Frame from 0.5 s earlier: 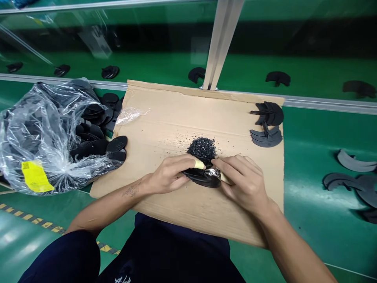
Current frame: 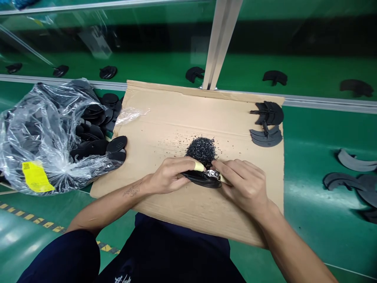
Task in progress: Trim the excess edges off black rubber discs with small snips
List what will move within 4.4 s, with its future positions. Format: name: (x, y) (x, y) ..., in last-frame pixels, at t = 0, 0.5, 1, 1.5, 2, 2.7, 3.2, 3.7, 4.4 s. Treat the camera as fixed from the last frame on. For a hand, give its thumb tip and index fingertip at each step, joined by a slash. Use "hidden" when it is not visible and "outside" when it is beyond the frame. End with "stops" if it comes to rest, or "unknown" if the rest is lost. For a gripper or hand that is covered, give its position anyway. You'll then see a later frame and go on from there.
small snips with cream handles: (216, 175) (215, 176) (215, 169) (225, 176) (224, 172) (219, 174) (247, 168) (239, 164) (233, 165)
black rubber disc with curved piece: (203, 178) (202, 180) (205, 175) (201, 173) (188, 108) (177, 71) (138, 55) stops
curved black rubber piece: (194, 74) (194, 74) (194, 74) (194, 74) (194, 74) (193, 70) (217, 162) (210, 170) (210, 177)
black rubber disc: (117, 144) (117, 144) (117, 144) (117, 144) (117, 144) (117, 144) (117, 144) (116, 136) (210, 170)
left hand: (195, 173)/(204, 169) (193, 172)/(203, 170) (190, 166)/(204, 165) (198, 172)/(205, 164) (183, 104)/(186, 106) (197, 71)/(195, 69) (206, 152)/(206, 148) (123, 138)/(118, 132) (212, 163)/(215, 150)
right hand: (217, 167)/(212, 164) (216, 171)/(210, 168) (218, 166)/(210, 160) (214, 171)/(215, 172) (226, 166)/(219, 163) (229, 168)/(217, 164) (227, 161)/(234, 140) (220, 158)/(222, 159) (216, 163)/(221, 166)

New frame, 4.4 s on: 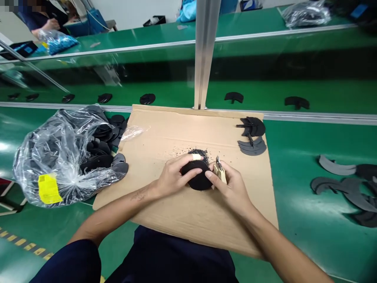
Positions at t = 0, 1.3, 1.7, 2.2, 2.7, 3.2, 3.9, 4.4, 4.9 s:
small snips with cream handles: (220, 171) (218, 183) (215, 187) (214, 189) (214, 186) (223, 177) (206, 178) (207, 181) (209, 175)
curved black rubber piece: (200, 182) (201, 177) (200, 180) (200, 185) (200, 181) (197, 173) (192, 177) (193, 180) (191, 173)
black rubber disc: (194, 171) (186, 171) (185, 174) (183, 177) (185, 173) (183, 166) (182, 171) (184, 174) (182, 169)
left hand: (202, 170)/(204, 158) (200, 178)/(202, 166) (199, 181)/(201, 169) (198, 185)/(201, 173) (198, 181)/(201, 171) (195, 174)/(197, 167) (198, 181)/(195, 172) (198, 186)/(196, 175) (195, 174)/(194, 170)
right hand: (205, 169)/(211, 173) (205, 176)/(202, 174) (206, 180)/(199, 177) (205, 182)/(198, 180) (204, 182)/(198, 178) (209, 172)/(205, 167) (207, 175)/(203, 170) (210, 176)/(206, 175) (208, 173)/(203, 168)

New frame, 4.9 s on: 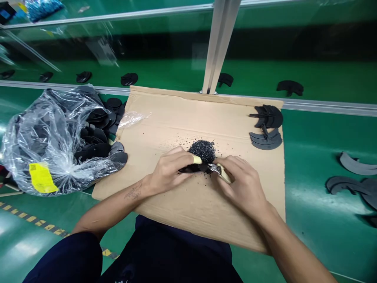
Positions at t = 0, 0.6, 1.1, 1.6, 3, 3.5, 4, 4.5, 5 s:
small snips with cream handles: (217, 171) (236, 181) (216, 178) (216, 180) (214, 174) (218, 184) (227, 177) (219, 177) (227, 176)
curved black rubber piece: (198, 168) (205, 175) (206, 187) (206, 188) (208, 188) (201, 178) (199, 94) (179, 70) (145, 69)
black rubber disc: (191, 168) (196, 170) (198, 180) (199, 182) (200, 183) (193, 175) (192, 90) (175, 70) (141, 69)
curved black rubber piece: (225, 79) (225, 79) (225, 79) (225, 79) (225, 79) (225, 79) (225, 79) (225, 79) (203, 20)
left hand: (202, 170)/(201, 165) (192, 164)/(203, 164) (199, 177)/(205, 174) (200, 180)/(207, 177) (198, 177)/(205, 177) (200, 179)/(204, 166) (184, 98)/(187, 99) (188, 72)/(184, 73) (194, 60)/(194, 68)
right hand: (216, 168)/(211, 163) (218, 172)/(215, 168) (216, 170)/(211, 166) (220, 168)/(214, 169) (221, 167)/(214, 167) (219, 175)/(212, 175) (229, 170)/(219, 165) (230, 173)/(220, 171) (230, 170)/(221, 161)

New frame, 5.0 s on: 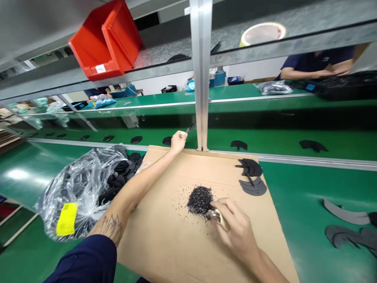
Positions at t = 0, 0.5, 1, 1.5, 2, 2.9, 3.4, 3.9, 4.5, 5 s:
small snips with cream handles: (216, 216) (210, 226) (219, 215) (224, 208) (217, 210) (216, 214) (214, 220) (215, 225) stops
curved black rubber piece: (189, 130) (195, 213) (203, 207) (207, 207) (204, 211) (203, 211) (200, 212) (200, 216) (199, 221) (200, 220)
black rubber disc: (135, 157) (135, 157) (135, 149) (194, 197) (194, 202) (193, 203) (191, 208) (190, 211) (189, 218) (190, 217)
left hand: (189, 134)/(189, 137) (184, 198)/(181, 202) (141, 148)/(135, 148) (190, 192)/(186, 190) (195, 201)/(191, 197) (196, 202)/(194, 203) (199, 214)/(199, 205) (199, 218)/(202, 208) (199, 221)/(199, 211) (200, 222)/(201, 207)
right hand: (218, 211)/(210, 202) (207, 218)/(200, 216) (208, 207)/(209, 207) (208, 203)/(213, 210) (202, 208)/(204, 208) (202, 209)/(204, 208) (202, 215)/(200, 212) (202, 219)/(199, 215) stops

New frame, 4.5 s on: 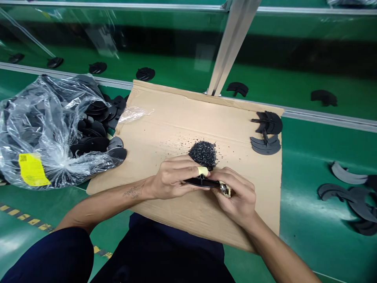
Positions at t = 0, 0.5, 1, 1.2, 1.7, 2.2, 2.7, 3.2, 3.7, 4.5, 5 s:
small snips with cream handles: (224, 189) (226, 190) (224, 188) (225, 188) (227, 189) (230, 179) (215, 178) (216, 179) (216, 175) (226, 174) (217, 181)
curved black rubber piece: (209, 183) (210, 183) (208, 181) (208, 181) (210, 181) (203, 171) (200, 178) (200, 179) (202, 171) (205, 177) (208, 187)
black rubber disc: (197, 181) (199, 181) (196, 177) (198, 177) (200, 178) (193, 169) (194, 176) (196, 176) (199, 171) (199, 172) (202, 181)
left hand: (209, 184)/(212, 175) (211, 186)/(215, 171) (208, 183)/(212, 172) (209, 183)/(214, 173) (210, 184)/(216, 170) (206, 178)/(209, 165) (206, 184)/(207, 174) (208, 186)/(209, 176) (204, 174)/(204, 166) (199, 172)/(203, 169) (202, 184)/(202, 177)
right hand: (209, 181)/(206, 178) (210, 182)/(206, 179) (210, 180)/(206, 178) (211, 180)/(207, 179) (212, 180)/(209, 179) (217, 172)/(213, 166) (214, 173)/(207, 166) (216, 175)/(208, 169) (211, 172)/(206, 164) (220, 169)/(215, 163) (216, 174)/(209, 170)

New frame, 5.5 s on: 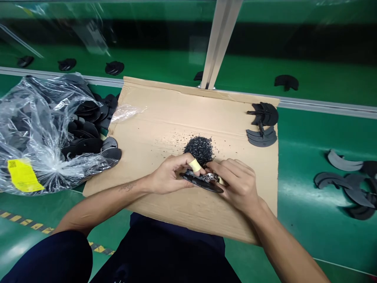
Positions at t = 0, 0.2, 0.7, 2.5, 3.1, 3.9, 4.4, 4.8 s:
small snips with cream handles: (214, 178) (214, 178) (213, 178) (226, 176) (219, 172) (225, 177) (226, 175) (230, 178)
curved black rubber piece: (206, 185) (207, 185) (206, 187) (202, 180) (171, 71) (155, 57) stops
black rubber disc: (196, 179) (197, 179) (197, 180) (194, 177) (165, 69) (150, 54) stops
curved black rubber piece: (199, 76) (199, 76) (199, 76) (199, 76) (199, 76) (197, 138) (206, 165) (206, 174)
black rubber disc: (111, 101) (111, 101) (111, 101) (111, 101) (111, 101) (111, 101) (111, 100) (137, 108)
left hand: (200, 185)/(197, 175) (201, 182)/(202, 173) (199, 177)/(205, 176) (203, 165)/(201, 165) (174, 63)/(169, 65) (184, 138)/(174, 137) (110, 97)/(118, 100) (131, 109)/(138, 105)
right hand: (212, 170)/(205, 166) (214, 169)/(207, 166) (214, 168)/(208, 164) (223, 166)/(215, 168) (228, 166)/(218, 161) (223, 167)/(217, 153) (218, 168)/(214, 167) (214, 171)/(214, 169)

